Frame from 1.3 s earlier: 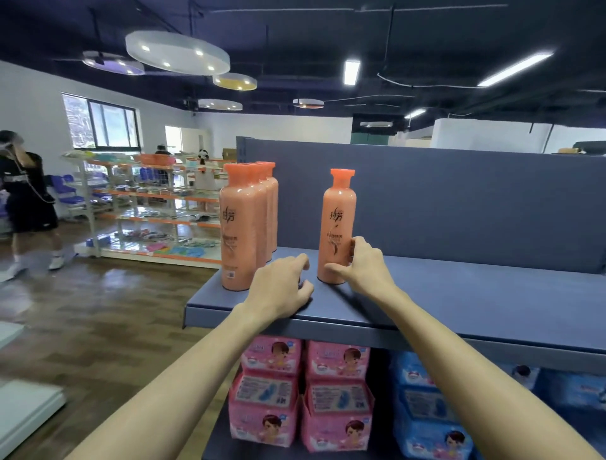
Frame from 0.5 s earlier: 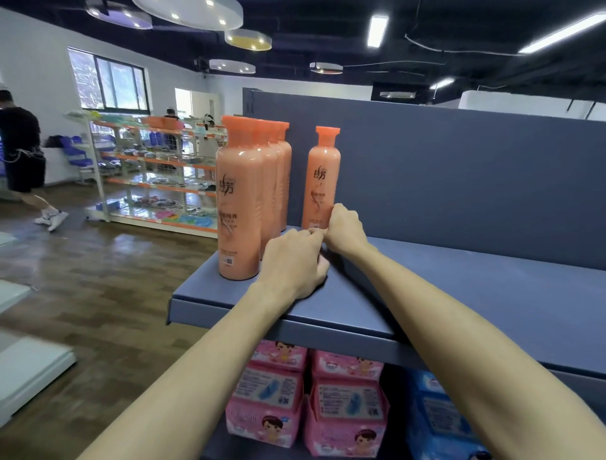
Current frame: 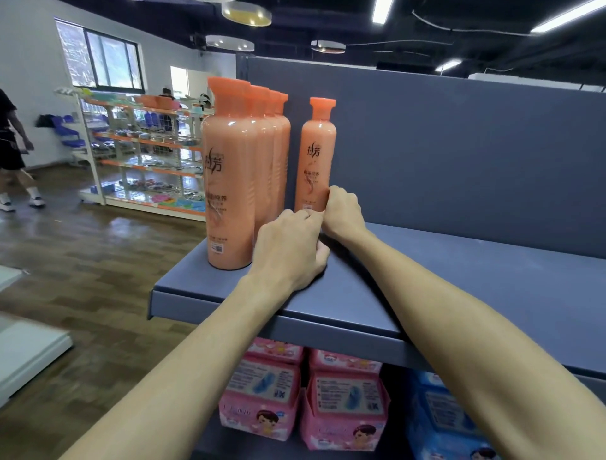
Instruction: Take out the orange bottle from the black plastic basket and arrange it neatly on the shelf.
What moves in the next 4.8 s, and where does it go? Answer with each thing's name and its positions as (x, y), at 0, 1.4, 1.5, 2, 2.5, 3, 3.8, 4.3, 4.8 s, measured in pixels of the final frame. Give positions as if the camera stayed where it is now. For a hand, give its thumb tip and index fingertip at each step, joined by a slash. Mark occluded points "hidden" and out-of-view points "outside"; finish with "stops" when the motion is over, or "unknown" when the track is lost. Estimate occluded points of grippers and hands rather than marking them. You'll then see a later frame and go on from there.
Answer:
left hand: (320, 234)/(318, 226) (378, 345)/(376, 345) (390, 415)/(385, 408) outside outside outside outside outside outside
right hand: (309, 209)/(326, 206) (440, 326)/(455, 290) (463, 410)/(473, 361) outside outside outside outside outside outside

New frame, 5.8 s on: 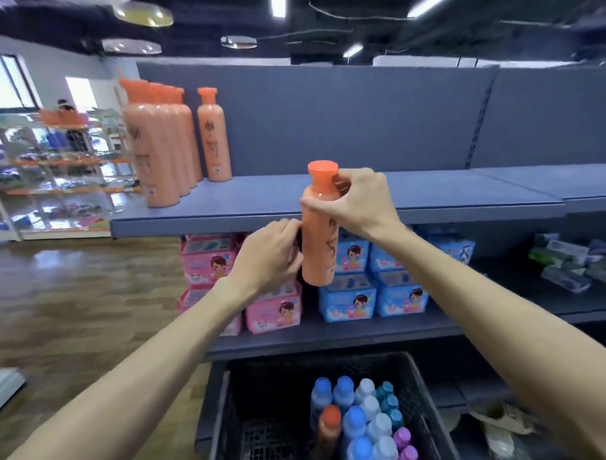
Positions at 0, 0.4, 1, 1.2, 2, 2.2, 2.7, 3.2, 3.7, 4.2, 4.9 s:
orange bottle: (320, 224) (314, 159) (309, 150) (310, 150) (260, 146) (247, 145) (222, 140) (211, 139) stops
left hand: (296, 250)/(297, 234) (285, 179)/(285, 166) (282, 178)/(285, 158) (284, 175)/(284, 162) (228, 186)/(225, 170) (216, 185)/(211, 178) (213, 181)/(207, 178) (211, 181)/(206, 179) (211, 183)/(205, 180) (215, 182)/(212, 175) (281, 264)/(284, 255)
right hand: (304, 197)/(320, 193) (296, 117)/(322, 130) (299, 152)/(320, 119) (307, 202)/(314, 179) (251, 192)/(272, 178) (238, 189)/(259, 175) (215, 183)/(237, 171) (212, 177)/(227, 172) (212, 176)/(226, 174) (227, 163)/(248, 158) (296, 250)/(304, 227)

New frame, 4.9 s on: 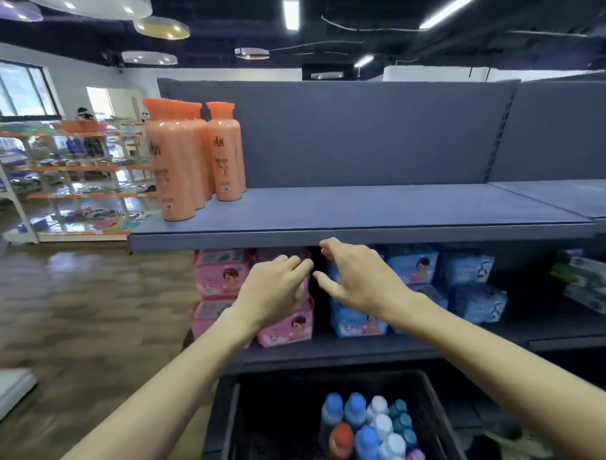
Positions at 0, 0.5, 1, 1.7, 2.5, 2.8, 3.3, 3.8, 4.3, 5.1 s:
orange bottle: (341, 443) (341, 443) (341, 443) (326, 448) (323, 432) (327, 406) (342, 335) (349, 223) (327, 168) (301, 163)
left hand: (298, 284)/(301, 274) (312, 380)/(313, 362) (297, 452)/(297, 435) (288, 454)/(292, 437) (291, 444)/(294, 428) (305, 421)/(306, 408) (328, 340)/(319, 337) (326, 221)/(315, 220) (293, 161)/(286, 152) (252, 201)/(248, 192)
right hand: (314, 271)/(322, 246) (343, 372)/(351, 352) (343, 445)/(350, 430) outside/(334, 439) (326, 431)/(336, 421) (325, 413)/(337, 392) (335, 333)/(341, 309) (342, 206)/(345, 177) (321, 138)/(325, 126) (294, 197)/(311, 181)

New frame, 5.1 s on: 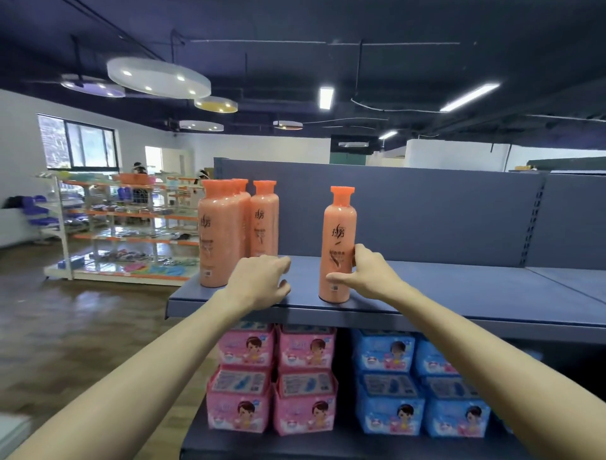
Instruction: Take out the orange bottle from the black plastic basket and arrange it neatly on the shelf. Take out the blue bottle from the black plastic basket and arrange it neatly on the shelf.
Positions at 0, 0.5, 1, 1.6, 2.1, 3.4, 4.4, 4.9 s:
orange bottle: (337, 245) (277, 235) (257, 226) stops
left hand: (287, 276)/(284, 266) (250, 281)/(244, 275) (250, 277)/(248, 275) (250, 280)/(243, 282) (281, 307)/(280, 302) outside outside outside
right hand: (328, 275)/(345, 260) (267, 273)/(287, 257) (246, 268)/(269, 260) (248, 268)/(269, 266) (303, 279)/(314, 270) outside outside outside

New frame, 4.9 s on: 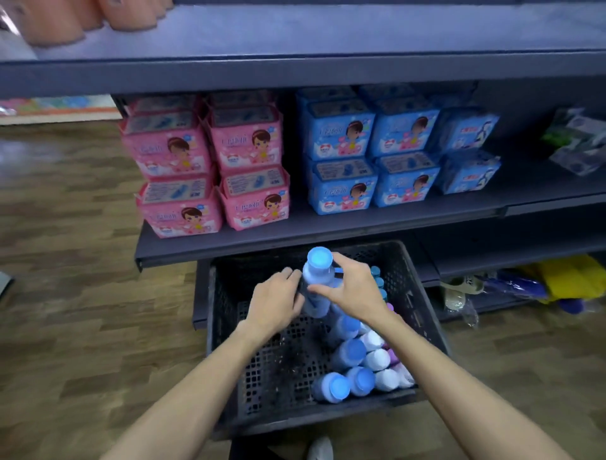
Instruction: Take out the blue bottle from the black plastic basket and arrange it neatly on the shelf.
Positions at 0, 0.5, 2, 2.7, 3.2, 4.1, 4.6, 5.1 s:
blue bottle: (318, 282) (336, 160) outside outside outside outside outside outside
left hand: (300, 294)/(295, 286) (300, 172)/(293, 162) outside outside (179, 9)/outside (180, 5)/outside outside (304, 44)/(304, 42)
right hand: (309, 287)/(319, 258) (327, 145)/(334, 114) (283, 40)/outside (221, 26)/outside (192, 4)/outside outside outside (349, 28)/outside

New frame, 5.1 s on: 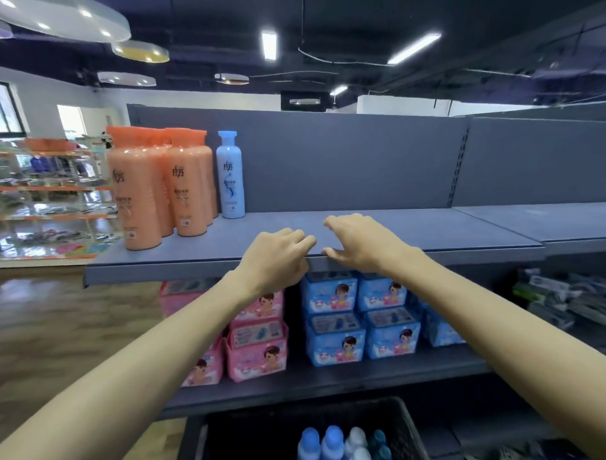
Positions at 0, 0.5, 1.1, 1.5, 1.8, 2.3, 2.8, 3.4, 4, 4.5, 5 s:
blue bottle: (309, 445) (309, 445) (309, 445) (297, 431) (293, 436) (288, 447) (285, 439) (290, 387) (302, 287) (294, 186) (289, 187)
left hand: (295, 257)/(295, 255) (307, 323)/(310, 316) outside/(291, 431) outside/(286, 436) outside/(285, 455) outside outside/(271, 455) (292, 424)/(284, 397) (283, 317)/(283, 287) (270, 223)/(273, 202) (272, 233)/(272, 217)
right hand: (323, 247)/(331, 228) (330, 315)/(332, 296) (317, 438)/(322, 421) (311, 445)/(313, 430) (313, 447)/(313, 434) outside/(304, 440) outside/(305, 438) (291, 395)/(298, 368) (297, 269)/(306, 249) (291, 162)/(298, 142) (283, 222)/(301, 202)

